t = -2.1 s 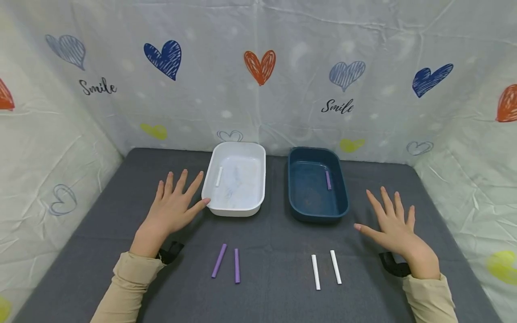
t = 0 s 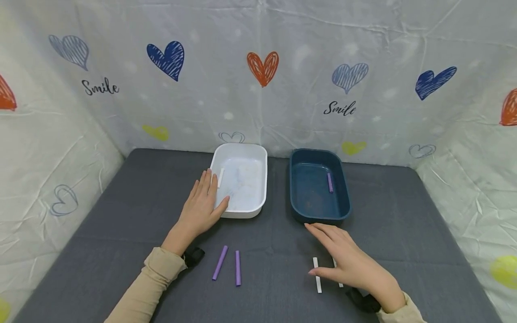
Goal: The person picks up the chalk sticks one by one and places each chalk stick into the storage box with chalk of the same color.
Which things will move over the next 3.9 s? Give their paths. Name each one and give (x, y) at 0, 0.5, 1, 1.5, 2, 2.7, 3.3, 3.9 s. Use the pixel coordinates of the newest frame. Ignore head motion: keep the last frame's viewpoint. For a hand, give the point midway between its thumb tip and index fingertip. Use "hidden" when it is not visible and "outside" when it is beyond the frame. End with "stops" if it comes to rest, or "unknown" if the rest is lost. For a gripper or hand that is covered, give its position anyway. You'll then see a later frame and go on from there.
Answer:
white chalk stick: (317, 275) (317, 275) (316, 271) (315, 271) (307, 265) (291, 249) (273, 233) (254, 217)
right hand: (291, 245) (292, 264) (291, 271) (291, 270) (284, 264) (269, 249) (251, 234) (235, 217)

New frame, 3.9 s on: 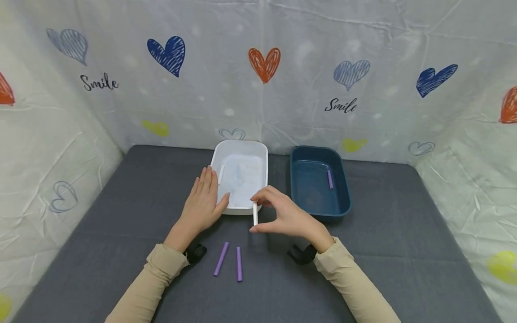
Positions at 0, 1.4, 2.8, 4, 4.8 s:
white chalk stick: (255, 214) (241, 184) (238, 175) stops
right hand: (236, 214) (225, 181) (219, 175) (217, 178) (213, 173)

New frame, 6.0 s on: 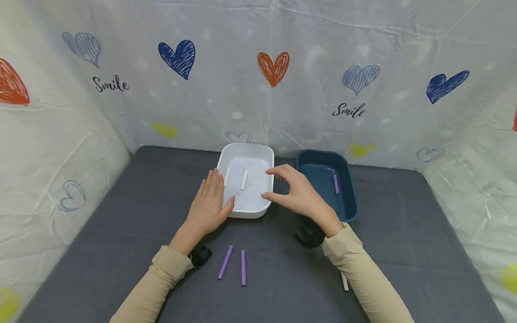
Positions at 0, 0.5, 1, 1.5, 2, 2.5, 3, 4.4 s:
white chalk stick: (343, 277) (343, 277) (343, 277) (343, 277) (343, 277) (343, 270) (342, 265) (329, 264)
right hand: (250, 183) (278, 208) (314, 225) (324, 240) (321, 264) (317, 263) (316, 261) (307, 258)

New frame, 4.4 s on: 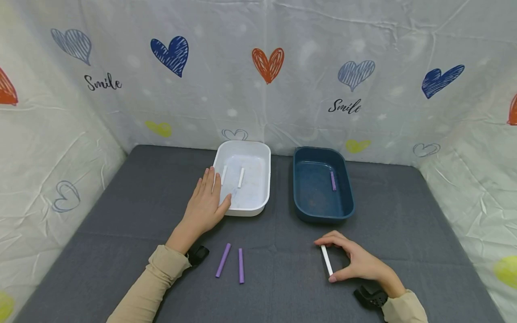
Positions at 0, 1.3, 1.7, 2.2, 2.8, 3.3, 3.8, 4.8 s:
white chalk stick: (327, 260) (297, 251) (293, 247) (287, 239) (279, 227) (275, 218) (271, 201) (260, 173)
right hand: (305, 255) (277, 247) (273, 242) (267, 235) (260, 224) (257, 216) (252, 199) (242, 171)

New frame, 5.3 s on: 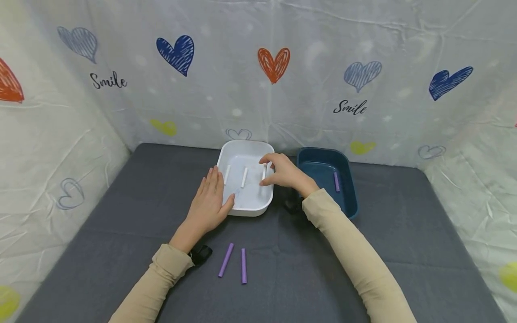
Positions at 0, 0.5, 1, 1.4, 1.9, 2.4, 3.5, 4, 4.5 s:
right hand: (246, 172) (244, 175) (249, 180) (248, 181) (244, 179) (247, 170) (286, 184) (329, 188) (333, 199)

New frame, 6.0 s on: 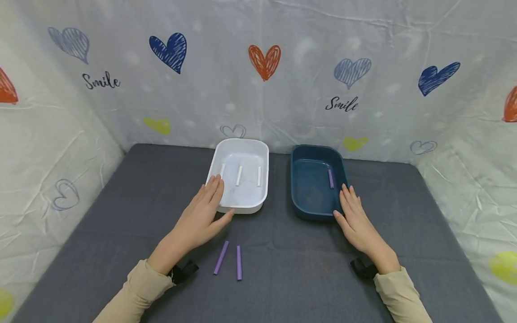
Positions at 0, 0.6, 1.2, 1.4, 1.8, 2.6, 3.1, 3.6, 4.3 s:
purple chalk stick: (239, 263) (239, 263) (239, 263) (240, 262) (248, 258) (267, 236) (281, 225) (295, 207) (309, 187)
left hand: (214, 195) (228, 248) (228, 256) (229, 256) (237, 252) (254, 232) (268, 222) (282, 204) (296, 185)

